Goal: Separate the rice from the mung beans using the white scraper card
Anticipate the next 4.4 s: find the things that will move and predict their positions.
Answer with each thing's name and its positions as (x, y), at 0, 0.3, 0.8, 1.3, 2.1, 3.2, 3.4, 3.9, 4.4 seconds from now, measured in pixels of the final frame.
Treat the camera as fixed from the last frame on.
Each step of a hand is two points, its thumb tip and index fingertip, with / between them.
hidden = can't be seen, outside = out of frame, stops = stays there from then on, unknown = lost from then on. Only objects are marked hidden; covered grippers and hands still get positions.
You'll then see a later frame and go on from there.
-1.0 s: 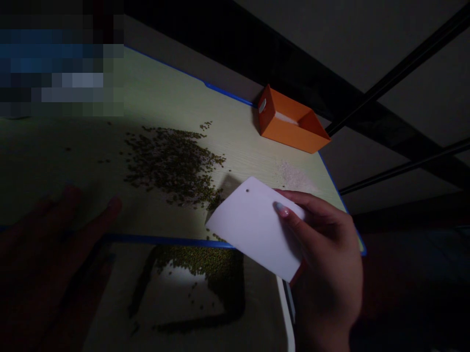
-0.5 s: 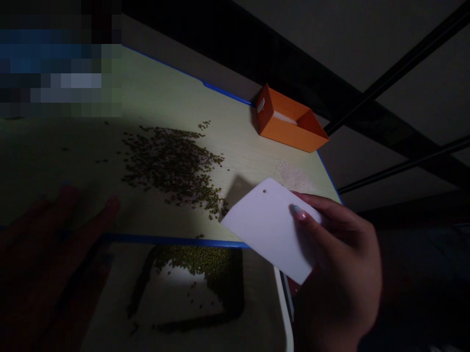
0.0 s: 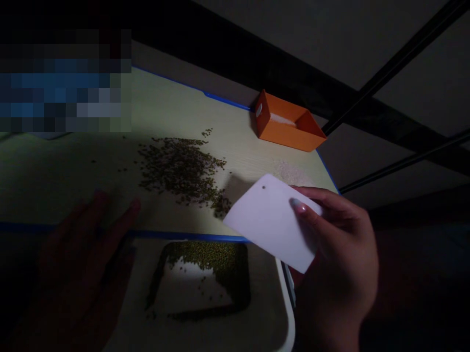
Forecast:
white scraper card: (275, 220) (301, 223) (287, 218) (302, 227) (288, 222) (272, 222) (275, 214) (294, 211) (286, 210)
left hand: (127, 247)/(136, 208) (122, 244)/(136, 206) (119, 241)/(135, 204) (114, 250)/(130, 212) (124, 254)/(130, 210) (129, 255)/(133, 212) (129, 260)/(132, 211) (134, 268)/(135, 209) (129, 266)/(132, 211)
right hand: (293, 204)/(297, 192) (323, 212)/(322, 201) (306, 197)/(299, 186) (317, 208)/(307, 197) (306, 205)/(295, 191) (288, 204)/(279, 190) (292, 198)/(284, 184) (316, 200)/(308, 187) (306, 197)/(297, 185)

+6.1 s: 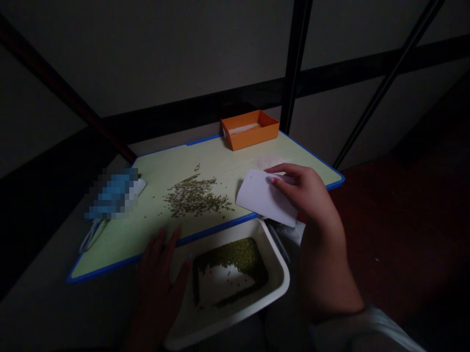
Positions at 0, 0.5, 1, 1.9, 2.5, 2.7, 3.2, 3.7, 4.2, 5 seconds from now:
white scraper card: (267, 197) (264, 199) (263, 201) (270, 192) (262, 196) (260, 198) (253, 199) (256, 201) (253, 203) (247, 200)
right hand: (271, 180)/(264, 175) (267, 181)/(260, 177) (264, 184)/(257, 180) (278, 174)/(273, 170) (264, 181)/(259, 176) (263, 182)/(257, 178) (256, 183)/(249, 179) (259, 185)/(252, 181) (255, 186)/(249, 183) (251, 185)/(244, 180)

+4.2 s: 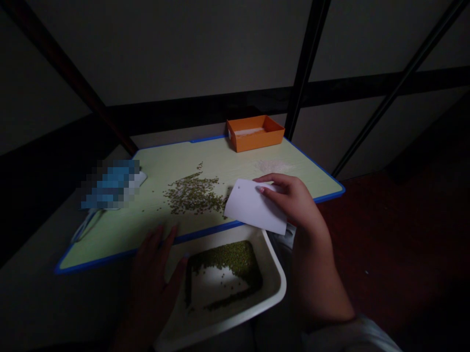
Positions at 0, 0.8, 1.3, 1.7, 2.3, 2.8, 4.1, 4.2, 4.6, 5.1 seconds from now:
white scraper card: (256, 205) (250, 202) (252, 205) (251, 204) (249, 204) (248, 203) (245, 204) (244, 202) (243, 205) (241, 209)
right hand: (259, 189)/(253, 185) (256, 187)/(249, 181) (255, 189)/(249, 185) (255, 189)/(249, 184) (253, 189)/(248, 185) (254, 187)/(248, 183) (250, 188)/(245, 183) (249, 188)/(244, 183) (247, 189)/(241, 184) (245, 194)/(237, 189)

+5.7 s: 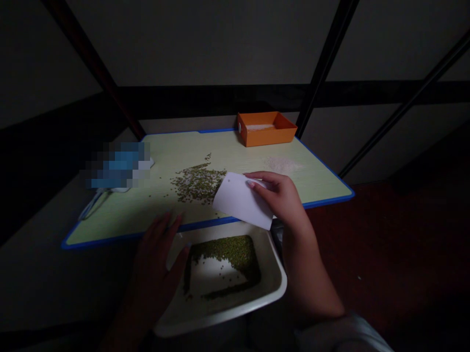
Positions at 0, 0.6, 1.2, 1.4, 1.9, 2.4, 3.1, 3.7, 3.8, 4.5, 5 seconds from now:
white scraper card: (244, 198) (273, 193) (263, 190) (257, 191) (261, 191) (251, 195) (260, 192) (246, 204) (249, 204) (271, 196) (271, 197)
right hand: (250, 184)/(242, 178) (282, 176)/(277, 170) (271, 176)/(265, 170) (264, 177)/(258, 170) (270, 177)/(263, 171) (260, 180)/(253, 173) (269, 179)/(262, 172) (251, 189)/(243, 182) (255, 189)/(248, 182) (279, 180)/(273, 174) (279, 181)/(275, 175)

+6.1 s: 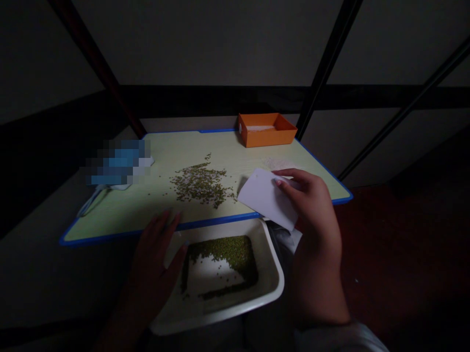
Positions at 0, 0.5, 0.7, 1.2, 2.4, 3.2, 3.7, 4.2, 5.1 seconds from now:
white scraper card: (269, 198) (266, 200) (264, 200) (264, 200) (273, 193) (284, 193) stops
right hand: (276, 181)/(271, 176) (272, 184)/(267, 178) (271, 183)/(266, 178) (272, 184)/(265, 178) (282, 179)/(277, 173) (295, 177)/(292, 171) (296, 178)/(293, 173) (293, 178)/(290, 174) (290, 181)/(286, 175)

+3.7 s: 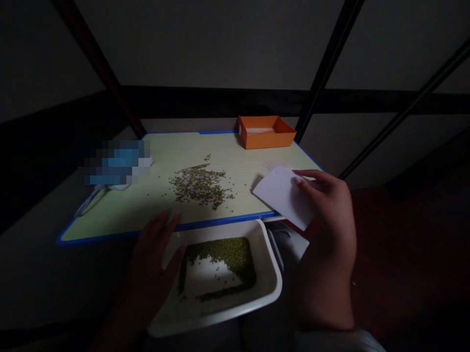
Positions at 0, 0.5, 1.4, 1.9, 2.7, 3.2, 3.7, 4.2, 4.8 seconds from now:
white scraper card: (283, 196) (282, 196) (280, 197) (276, 197) (267, 201) (257, 202) (259, 203) (258, 203) (252, 204)
right hand: (295, 180)/(292, 175) (292, 180)/(289, 177) (289, 183)/(285, 177) (284, 182)/(280, 177) (274, 185)/(269, 180) (265, 186)/(259, 180) (265, 187)/(259, 181) (264, 188)/(259, 182) (259, 189)/(253, 183)

